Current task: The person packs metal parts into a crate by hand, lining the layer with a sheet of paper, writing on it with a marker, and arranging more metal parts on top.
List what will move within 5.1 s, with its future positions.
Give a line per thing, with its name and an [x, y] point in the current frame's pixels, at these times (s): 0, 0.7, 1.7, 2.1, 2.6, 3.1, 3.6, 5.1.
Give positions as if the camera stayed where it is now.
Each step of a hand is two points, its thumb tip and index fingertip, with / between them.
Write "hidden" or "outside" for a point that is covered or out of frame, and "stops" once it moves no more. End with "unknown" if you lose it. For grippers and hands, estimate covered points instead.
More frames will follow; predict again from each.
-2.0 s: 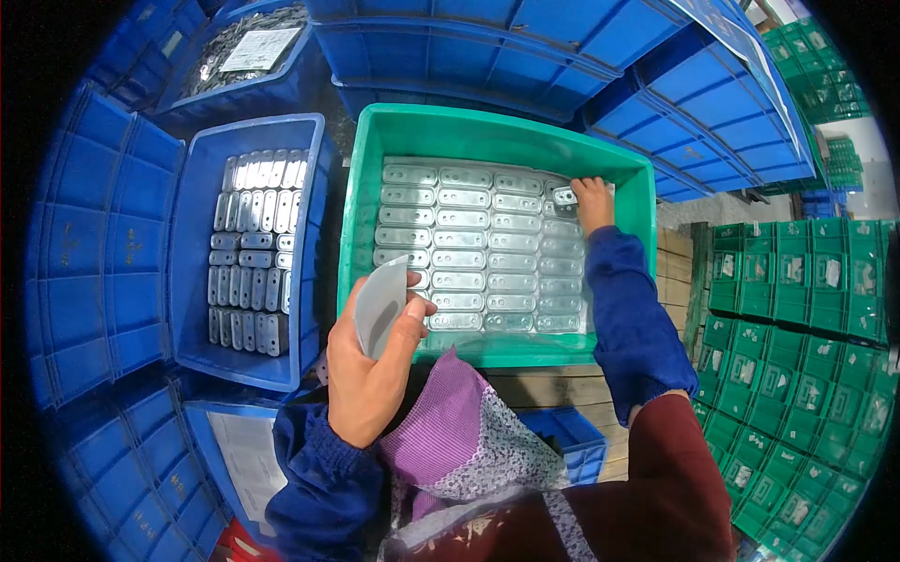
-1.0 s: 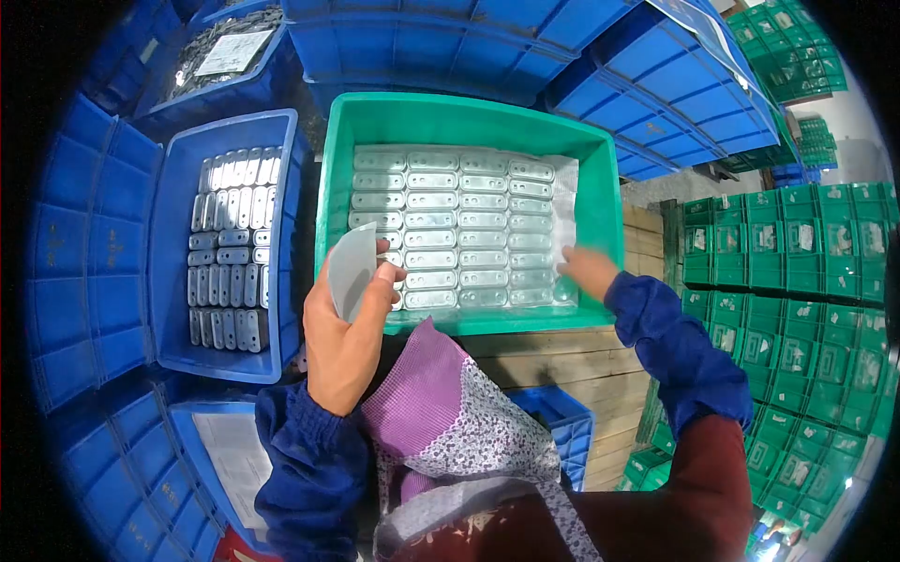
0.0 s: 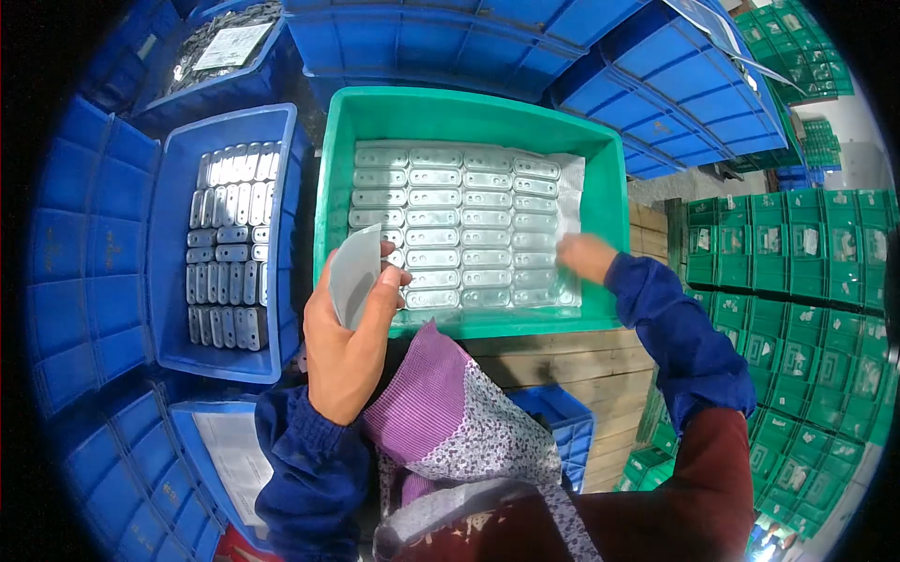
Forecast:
small white paper slip: [354, 274] [359, 279] [195, 411] [161, 426] [189, 393] [252, 348] [269, 327] [261, 340]
oblong metal plate: hidden hidden [236, 339] [246, 338] [453, 95] [574, 180] [571, 179] [567, 187]
left hand: [390, 274]/[387, 252] [393, 280]/[391, 261] [184, 421]/[198, 381] [153, 436]/[155, 402] [179, 395]/[207, 358] [246, 327]/[276, 300] [267, 304]/[293, 284] [262, 335]/[298, 309]
right hand: [567, 260]/[572, 261] [562, 224]/[561, 224] [242, 320]/[235, 319] [245, 330]/[245, 325] [455, 144]/[477, 98] [566, 196]/[572, 177] [573, 193]/[572, 183] [559, 218]/[563, 209]

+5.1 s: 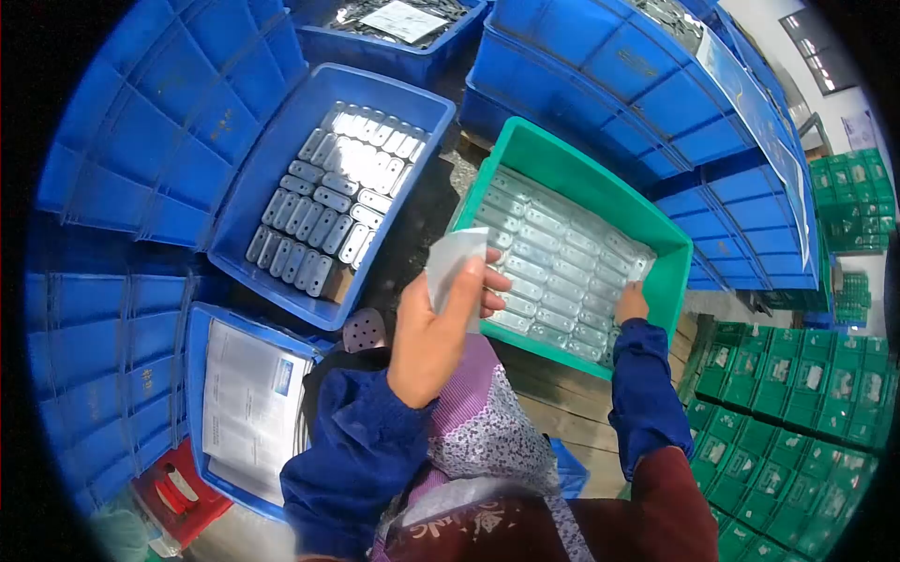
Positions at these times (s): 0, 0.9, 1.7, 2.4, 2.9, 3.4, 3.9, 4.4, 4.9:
small white paper slip: [456, 267] [407, 306] hidden hidden hidden hidden hidden hidden hidden
oblong metal plate: hidden hidden [315, 277] [315, 277] [315, 277] [315, 277] [319, 280] [330, 267] [327, 267]
left hand: [478, 261]/[494, 260] [407, 304]/[404, 303] [440, 271]/[438, 264] [397, 253]/[403, 251] [389, 436]/[380, 399] [282, 371]/[261, 327] [276, 367]/[246, 325] [287, 359]/[281, 331] [323, 344]/[321, 313]
right hand: [622, 294]/[627, 288] [405, 288]/[425, 284] [421, 268]/[443, 276] [415, 266]/[438, 273] [398, 276]/[408, 272] [336, 281]/[339, 277] [330, 258]/[330, 263] [319, 273]/[347, 273] [327, 275]/[345, 271]

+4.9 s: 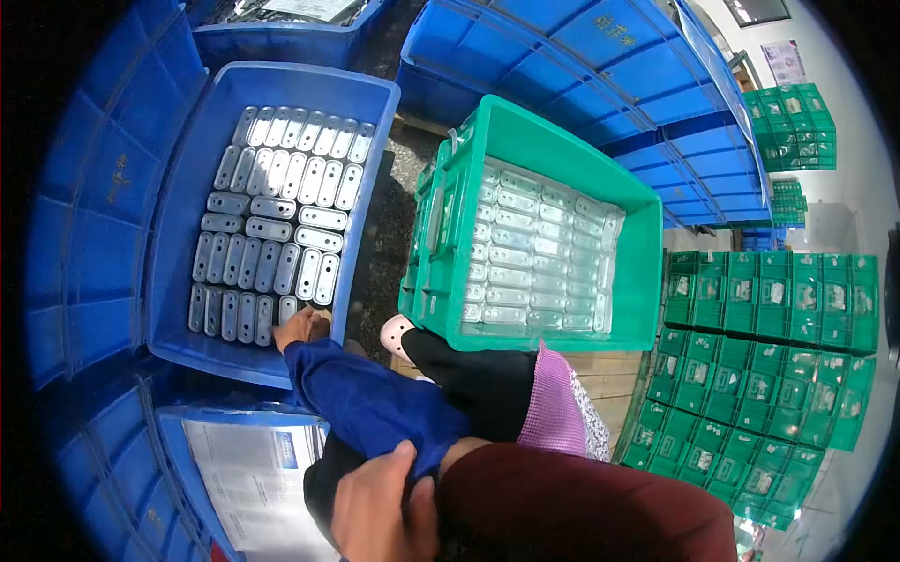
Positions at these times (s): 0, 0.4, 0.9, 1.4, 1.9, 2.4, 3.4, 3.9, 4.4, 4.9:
oblong metal plate: [287, 313] [268, 257] [604, 262] [606, 259] [606, 271] stops
blue printed newspaper sheet: [720, 77] [720, 77] [720, 77] [720, 77] [720, 77] [720, 77] [720, 77] [720, 77] [720, 77] [801, 150]
left hand: [415, 477]/[406, 451] [407, 485]/[397, 452] [424, 413]/[413, 386] [472, 367]/[467, 346] [476, 370]/[476, 348] [473, 374]/[473, 353] [468, 383]/[470, 362] [465, 384]/[467, 364] [477, 389]/[473, 372] [511, 376]/[502, 364]
right hand: [288, 321]/[306, 309] [277, 278]/[284, 263] [595, 242]/[596, 240] [600, 238]/[605, 234] [541, 213]/[547, 207] [546, 190]/[547, 190] [547, 189]/[545, 190] [534, 208]/[537, 204] [579, 186]/[579, 177] [759, 131]/[760, 131]

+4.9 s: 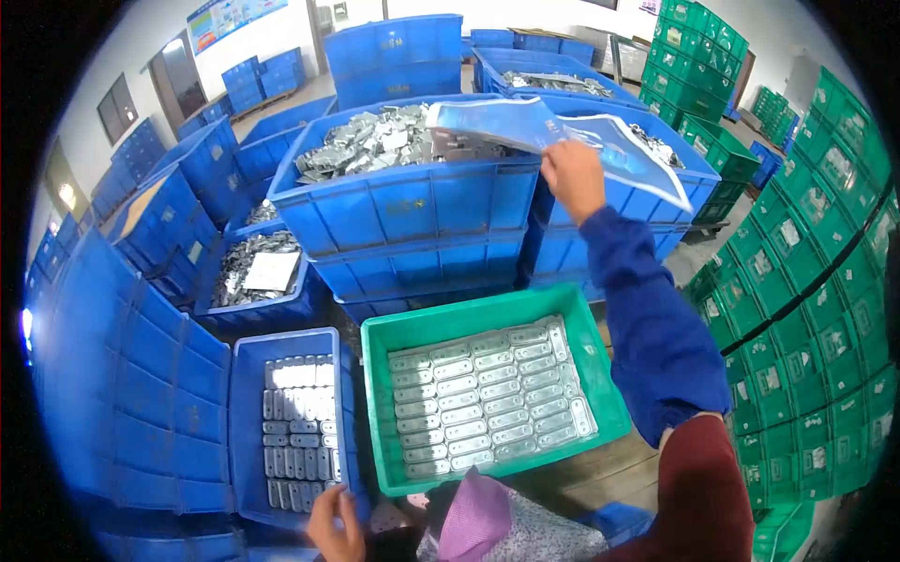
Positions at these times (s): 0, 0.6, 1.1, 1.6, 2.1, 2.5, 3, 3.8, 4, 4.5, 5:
blue printed newspaper sheet: [562, 138] [481, 510] outside outside [397, 544] outside outside hidden hidden hidden hidden
left hand: [343, 499]/[342, 493] outside/[295, 526] outside outside outside/[310, 533] outside outside unknown
right hand: [545, 162]/[547, 160] outside outside [488, 407]/[494, 402] [438, 442]/[455, 435] [444, 443]/[468, 430] [435, 369]/[420, 325] [819, 474]/[835, 398] unknown

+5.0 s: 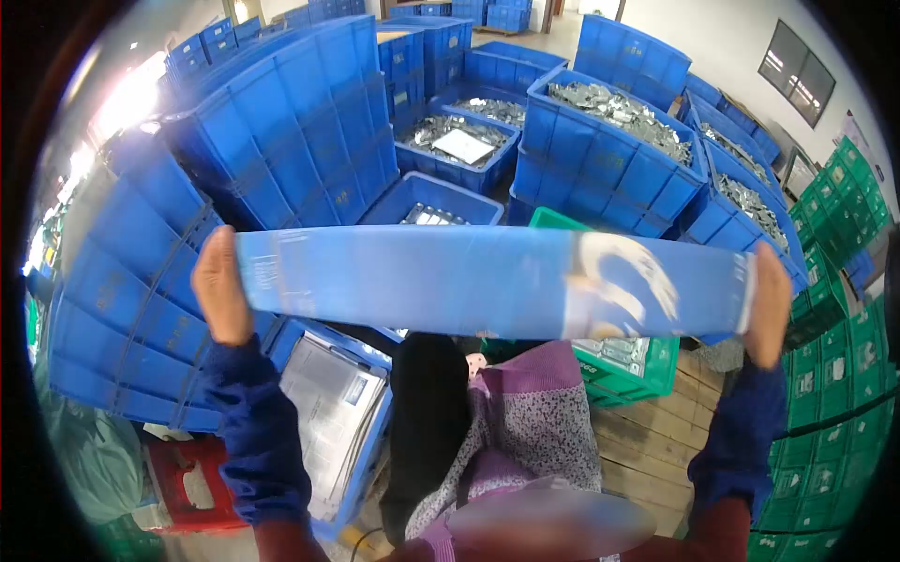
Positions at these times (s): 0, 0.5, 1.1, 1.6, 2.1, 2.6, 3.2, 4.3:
blue printed newspaper sheet: [492, 281] [487, 474] [583, 402] [571, 379] [565, 349] [562, 347] [560, 348] [575, 343]
left hand: [223, 239]/[236, 265] [221, 373]/[235, 400] [479, 250]/[471, 264] [492, 247]/[486, 257] [481, 268]/[465, 253] [485, 259]/[474, 253] [489, 246]/[485, 250] [399, 227]/[398, 232]
right hand: [759, 259]/[748, 275] [748, 468]/[732, 475] [725, 400]/[722, 399] [697, 324]/[699, 302] [581, 291]/[575, 284] [576, 288]/[571, 280] [569, 290]/[563, 285] [699, 325]/[693, 302]

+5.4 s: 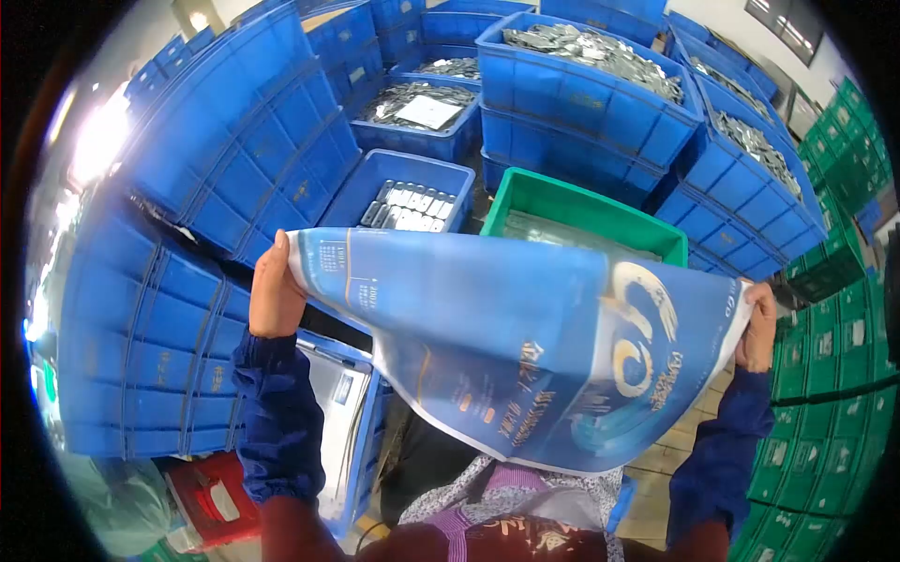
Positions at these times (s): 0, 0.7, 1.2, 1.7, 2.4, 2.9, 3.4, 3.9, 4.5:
blue printed newspaper sheet: [520, 337] [488, 421] outside [543, 426] [525, 358] [542, 377] [588, 346] [631, 314] [643, 316]
left hand: [283, 234]/[311, 239] [178, 311]/[154, 289] [125, 425]/[110, 402] [352, 273]/[342, 257] [395, 237]/[385, 218] [392, 248]/[394, 218] [572, 258]/[569, 253] [571, 253]/[566, 249] [591, 259]/[585, 252]
right hand: [743, 298]/[746, 301] [828, 352]/[844, 310] unknown

